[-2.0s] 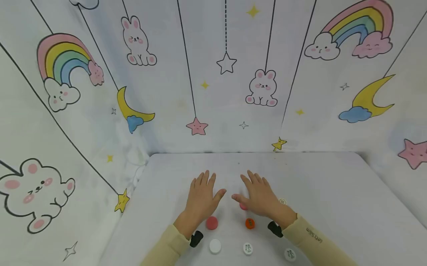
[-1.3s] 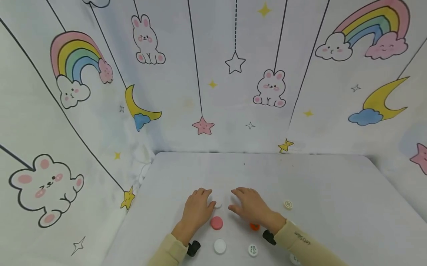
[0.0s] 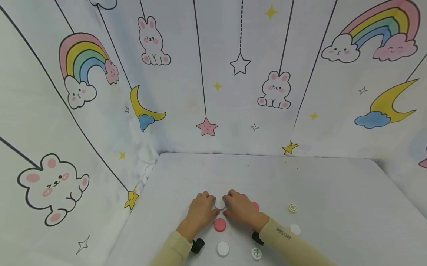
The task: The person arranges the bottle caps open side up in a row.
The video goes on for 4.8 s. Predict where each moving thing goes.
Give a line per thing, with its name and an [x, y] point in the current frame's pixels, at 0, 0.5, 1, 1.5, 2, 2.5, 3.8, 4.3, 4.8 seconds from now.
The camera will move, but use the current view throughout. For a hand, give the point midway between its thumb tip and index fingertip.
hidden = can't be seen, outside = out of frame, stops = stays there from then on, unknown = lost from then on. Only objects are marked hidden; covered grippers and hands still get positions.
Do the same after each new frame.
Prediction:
left hand: [218, 207] [218, 207] [218, 207] [218, 205] [218, 203] [218, 199] [219, 197] [218, 203] [217, 205]
right hand: [225, 207] [224, 207] [223, 207] [223, 204] [222, 202] [221, 199] [221, 199] [220, 201] [222, 203]

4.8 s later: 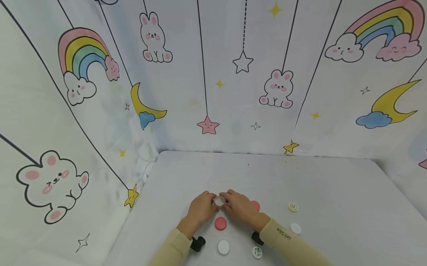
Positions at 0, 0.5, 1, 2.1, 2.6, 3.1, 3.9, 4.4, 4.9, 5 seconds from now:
left hand: [218, 204] [218, 206] [217, 205] [233, 201] [241, 203] [246, 205] [252, 208] stops
right hand: [222, 203] [223, 203] [225, 204] [248, 200] [255, 201] [258, 205] [259, 209] stops

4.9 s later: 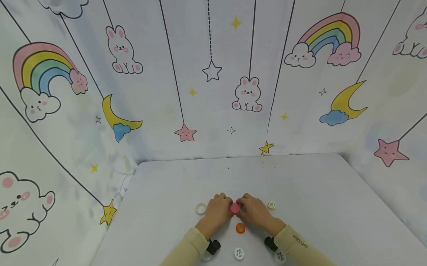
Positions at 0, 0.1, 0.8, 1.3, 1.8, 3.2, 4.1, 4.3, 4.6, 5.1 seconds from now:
pink bottle cap: [235, 208] [235, 208] [235, 202] [236, 200] [236, 198] [235, 200] [235, 203] [234, 206] stops
left hand: [233, 210] [233, 209] [234, 204] [236, 201] [236, 199] [234, 200] [233, 206] [232, 207] stops
right hand: [238, 210] [238, 209] [237, 204] [237, 201] [237, 199] [236, 202] [237, 205] [236, 207] stops

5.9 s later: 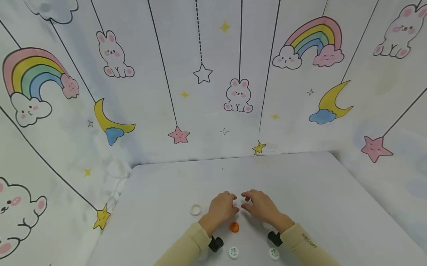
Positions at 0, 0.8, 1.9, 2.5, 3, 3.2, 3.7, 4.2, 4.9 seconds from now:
left hand: [238, 206] [254, 208] [257, 208] [259, 209] [260, 208] [261, 207] [261, 205] [262, 203] [263, 199]
right hand: [243, 202] [263, 203] [266, 209] [264, 210] [264, 208] [264, 206] [264, 203] stops

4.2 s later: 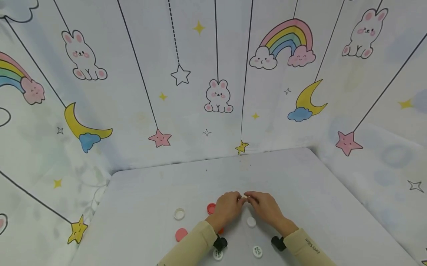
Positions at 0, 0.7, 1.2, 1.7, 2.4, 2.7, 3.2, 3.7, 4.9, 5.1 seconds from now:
left hand: [245, 202] [246, 198] [246, 200] [245, 205] [245, 208] [244, 205] [245, 208] [247, 219] [251, 224] [250, 224]
right hand: [248, 197] [247, 199] [248, 200] [248, 204] [249, 206] [249, 205] [250, 207] [252, 213] [253, 226] [252, 225]

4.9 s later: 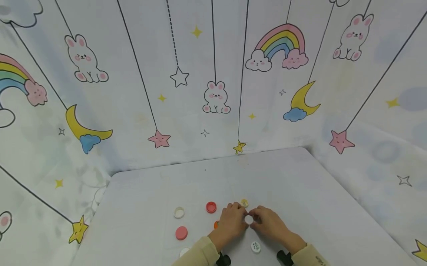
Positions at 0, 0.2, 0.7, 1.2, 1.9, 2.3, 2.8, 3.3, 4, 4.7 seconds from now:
left hand: [249, 221] [248, 221] [248, 219] [247, 217] [248, 213] [247, 211] [246, 210] [248, 215] [247, 220] [247, 223]
right hand: [251, 222] [250, 222] [251, 220] [250, 218] [250, 213] [251, 211] [250, 214] [250, 215] [250, 220] [250, 223]

